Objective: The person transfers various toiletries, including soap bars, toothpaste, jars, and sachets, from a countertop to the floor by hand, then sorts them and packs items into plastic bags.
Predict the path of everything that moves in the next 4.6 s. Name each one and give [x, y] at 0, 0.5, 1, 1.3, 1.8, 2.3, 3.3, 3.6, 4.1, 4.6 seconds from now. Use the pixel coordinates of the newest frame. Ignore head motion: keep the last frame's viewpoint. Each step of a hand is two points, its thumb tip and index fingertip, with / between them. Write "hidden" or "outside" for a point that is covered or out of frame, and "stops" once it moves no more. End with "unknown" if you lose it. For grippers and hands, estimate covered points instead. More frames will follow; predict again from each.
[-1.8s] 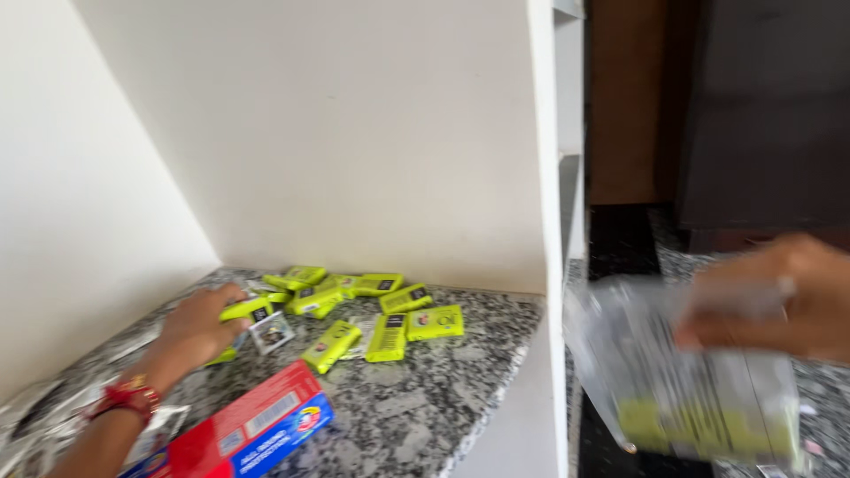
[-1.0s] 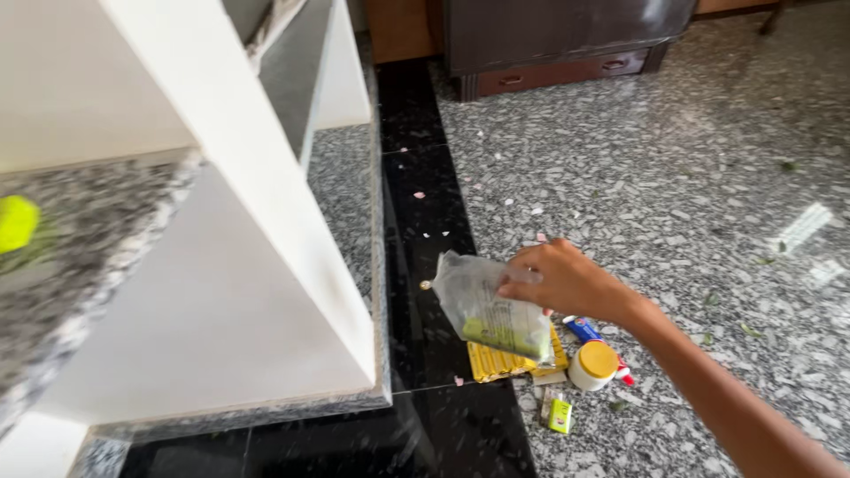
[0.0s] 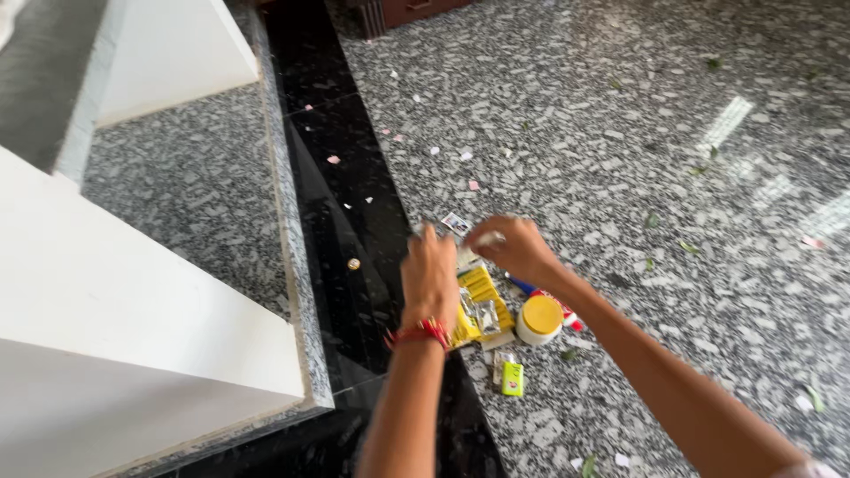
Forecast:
clear plastic bag with green soap: [465, 259] [463, 276] stops
bunch of green soap bars: outside outside outside outside outside outside hidden hidden [292, 86] [514, 267]
left hand: [442, 265]/[442, 256] [405, 281]/[400, 247] unknown
right hand: [480, 256]/[468, 248] [430, 274]/[416, 260] outside unknown

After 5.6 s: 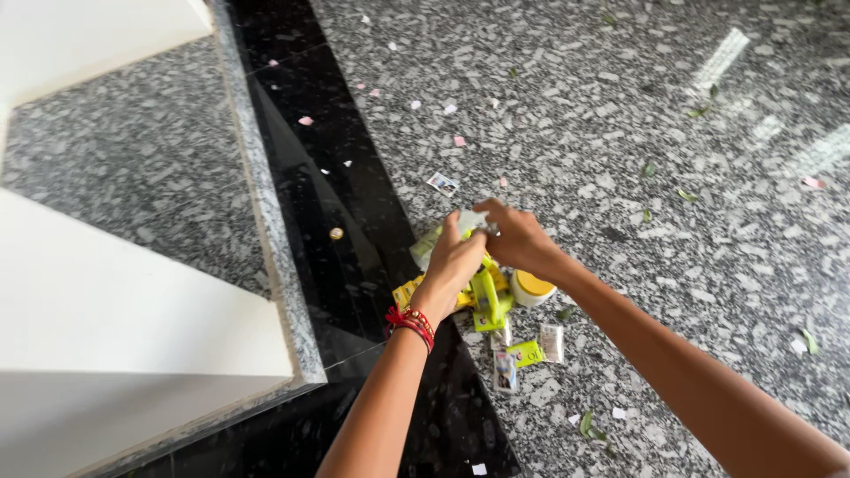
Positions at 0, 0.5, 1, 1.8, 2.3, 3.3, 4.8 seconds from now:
bunch of green soap bars: [489, 295] [501, 327] stops
left hand: [479, 229]/[457, 206] outside unknown
right hand: [479, 237]/[476, 207] [89, 211]/outside unknown

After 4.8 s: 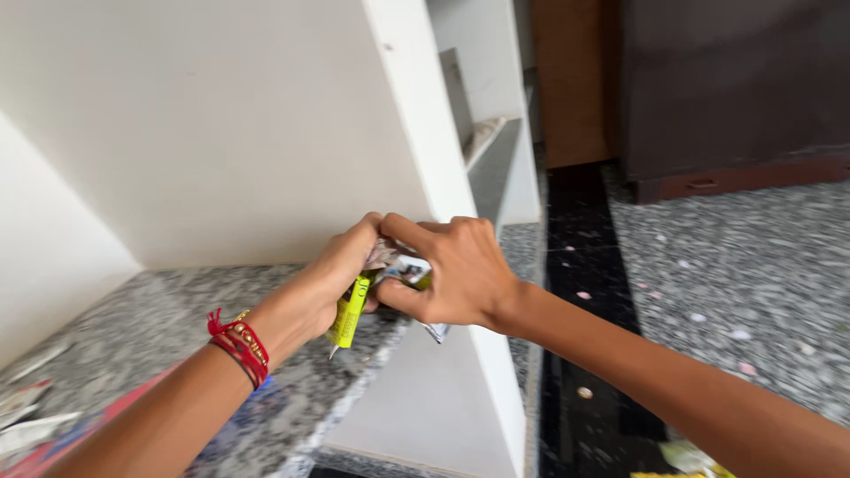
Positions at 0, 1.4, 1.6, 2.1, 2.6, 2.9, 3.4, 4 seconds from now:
bunch of green soap bars and sachets: [379, 285] outside outside [754, 477] stops
red and blue toothpaste box: [120, 418] [120, 418] [120, 418] [120, 418] [120, 418] [120, 418] [30, 446] [66, 451]
bunch of silver sachets: [24, 418] [24, 418] [24, 418] [24, 418] [24, 418] [24, 418] outside [42, 423]
left hand: [382, 219]/[395, 257] [819, 431]/[835, 451] [799, 428]/[805, 452] [794, 348]/[769, 364] [575, 237]/[550, 245] [231, 259]/[241, 248] outside [96, 379]/[77, 377]
right hand: [385, 288]/[383, 228] outside outside [808, 378]/[791, 359] [585, 275]/[553, 215] [291, 369]/[290, 268] [80, 465]/[80, 371] [119, 463]/[133, 392]

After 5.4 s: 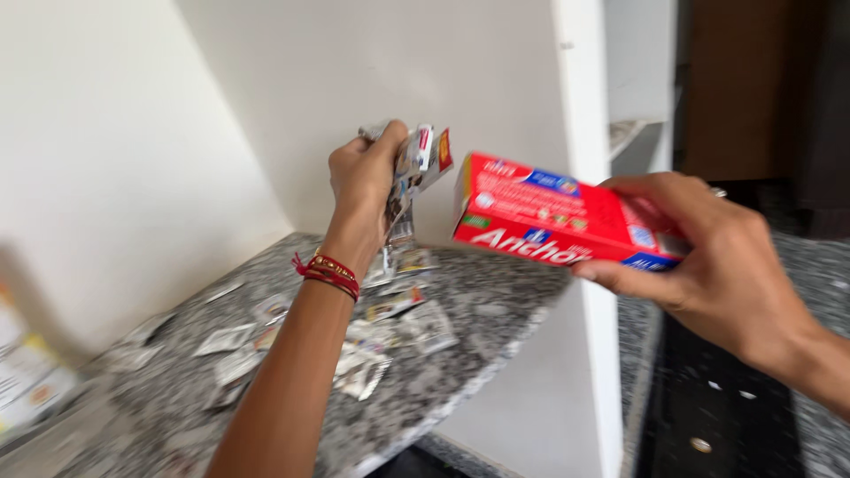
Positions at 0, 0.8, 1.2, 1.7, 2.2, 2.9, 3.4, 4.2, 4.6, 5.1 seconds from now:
red and blue toothpaste box: [568, 219] outside outside outside outside stops
bunch of silver sachets: [412, 166] outside outside outside outside stops
bunch of silver sachets: [359, 325] [359, 325] [359, 325] [359, 325] [359, 325] [359, 325] [359, 325] [359, 325] [274, 325] [280, 328]
left hand: [406, 129]/[408, 149] outside outside outside outside [630, 321]/[576, 228] outside/[99, 392] [163, 291]/[122, 275] [247, 268]/[227, 262] [273, 291]/[300, 293]
right hand: [591, 281]/[623, 195] outside outside outside outside [639, 343]/[671, 224] [335, 393]/[337, 267] [335, 341]/[344, 260] [329, 330]/[343, 269] [323, 334]/[335, 281]

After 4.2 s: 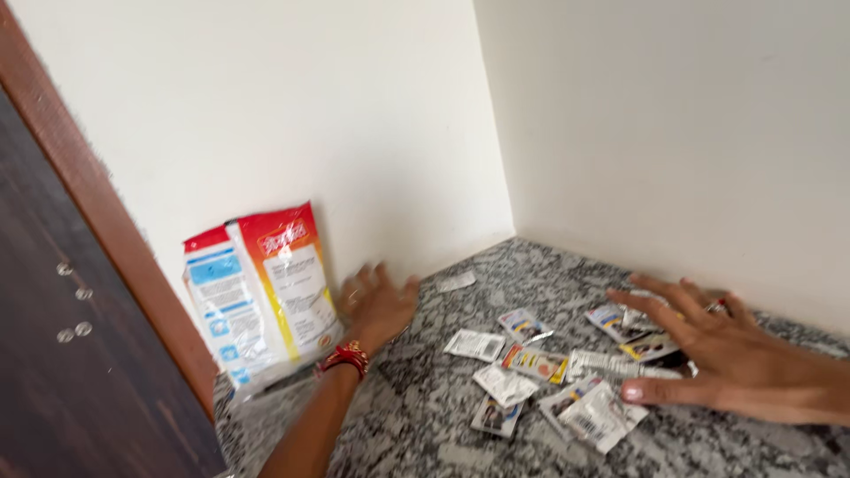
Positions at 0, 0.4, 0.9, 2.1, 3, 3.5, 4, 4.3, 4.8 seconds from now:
bunch of silver sachets: [564, 365] [559, 358] [582, 369] [595, 354] [631, 312] [748, 276] outside outside outside
left hand: [421, 284]/[385, 262] [487, 278]/[457, 266] [556, 316]/[557, 319] [622, 380]/[594, 331] [643, 320]/[623, 283] [764, 298]/[756, 268] outside outside outside
right hand: [626, 389]/[616, 298] [622, 375]/[610, 306] [619, 379]/[603, 318] [622, 396]/[588, 314] [678, 334]/[666, 286] [830, 317]/[810, 257] outside outside outside

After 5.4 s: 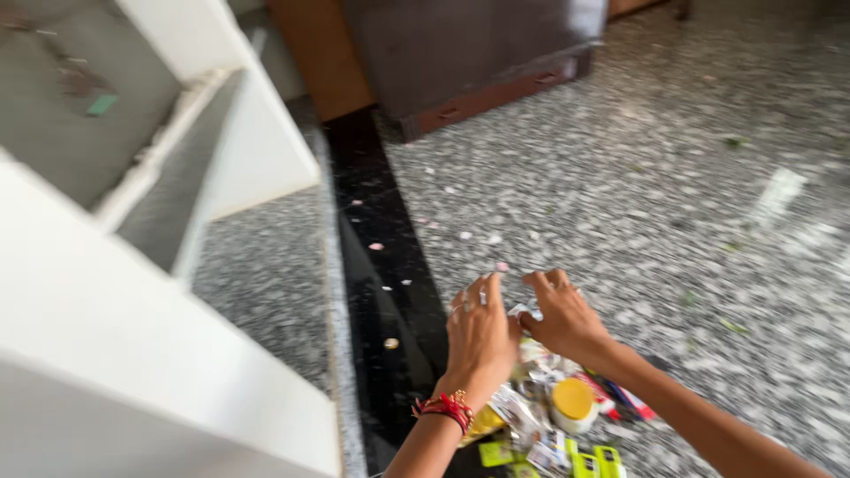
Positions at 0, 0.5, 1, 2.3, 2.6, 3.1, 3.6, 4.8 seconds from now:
small bunch of silver sachets: outside outside outside hidden hidden outside [536, 368] hidden
left hand: [514, 325]/[492, 277] outside outside outside unknown
right hand: [523, 320]/[529, 279] [58, 389]/[17, 319] outside outside outside [197, 463]/[207, 418] [539, 388]/[532, 358] unknown

